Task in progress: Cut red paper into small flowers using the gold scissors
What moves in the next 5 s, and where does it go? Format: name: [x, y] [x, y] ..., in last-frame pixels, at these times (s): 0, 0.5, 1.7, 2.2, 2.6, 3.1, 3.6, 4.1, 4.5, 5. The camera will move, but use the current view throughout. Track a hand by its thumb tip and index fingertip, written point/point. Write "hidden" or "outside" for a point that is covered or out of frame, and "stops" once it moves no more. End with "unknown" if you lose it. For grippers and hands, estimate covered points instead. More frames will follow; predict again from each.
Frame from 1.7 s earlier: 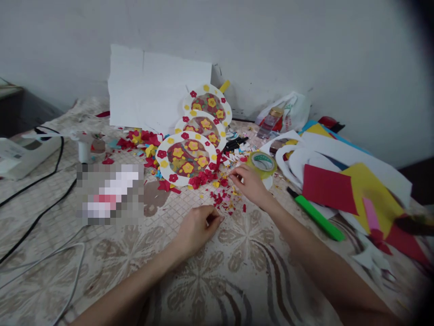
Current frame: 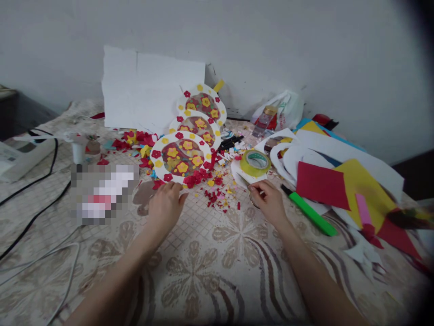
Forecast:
red paper strip: hidden hidden [215, 212] [213, 205] [213, 201] [222, 203] stops
left hand: [185, 194]/[184, 194] [173, 191]/[172, 196] [215, 208]/[212, 213] [215, 208]/[212, 212] [213, 208]/[212, 204] [218, 212]/[217, 213] [218, 212]/[214, 211] [217, 209]/[214, 208] [216, 210]/[215, 207] [216, 209]/[213, 211]
right hand: [253, 188]/[249, 190] [253, 188]/[249, 190] [224, 215]/[216, 214] [225, 212]/[213, 200] [226, 211]/[216, 199] [225, 206]/[228, 195] [222, 207]/[223, 203] [221, 209]/[221, 212] stops

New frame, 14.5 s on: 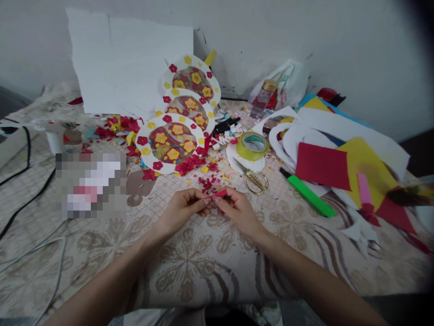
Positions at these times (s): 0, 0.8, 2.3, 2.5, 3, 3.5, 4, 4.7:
gold scissors: [252, 177] [252, 177] [252, 177] [250, 174] [245, 172] [217, 208] stops
red paper strip: [219, 194] [219, 194] [215, 191] [214, 190] [207, 182] [205, 179] [204, 187] [204, 187]
left hand: [211, 202]/[209, 204] [211, 199]/[209, 205] [208, 197]/[206, 201] [207, 195]/[204, 198] [199, 188]/[198, 190] stops
right hand: [215, 199]/[215, 203] [214, 198]/[215, 202] [239, 183]/[239, 181] [250, 183]/[257, 180] [245, 185]/[245, 180] [211, 225]/[222, 222] [210, 222]/[218, 224] [210, 222]/[217, 224]

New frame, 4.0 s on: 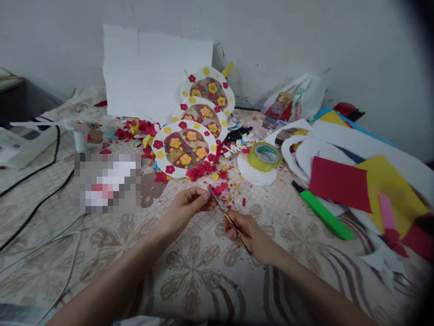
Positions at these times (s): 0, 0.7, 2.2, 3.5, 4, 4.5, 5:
gold scissors: [228, 217] [228, 217] [236, 204] stops
small red paper piece: [210, 192] [210, 193] [223, 214] stops
left hand: [212, 196]/[209, 198] [211, 196]/[209, 198] [221, 216]/[221, 219] [223, 216]/[221, 218] stops
right hand: [221, 232]/[228, 235] [221, 232]/[227, 235] [225, 216]/[226, 217] stops

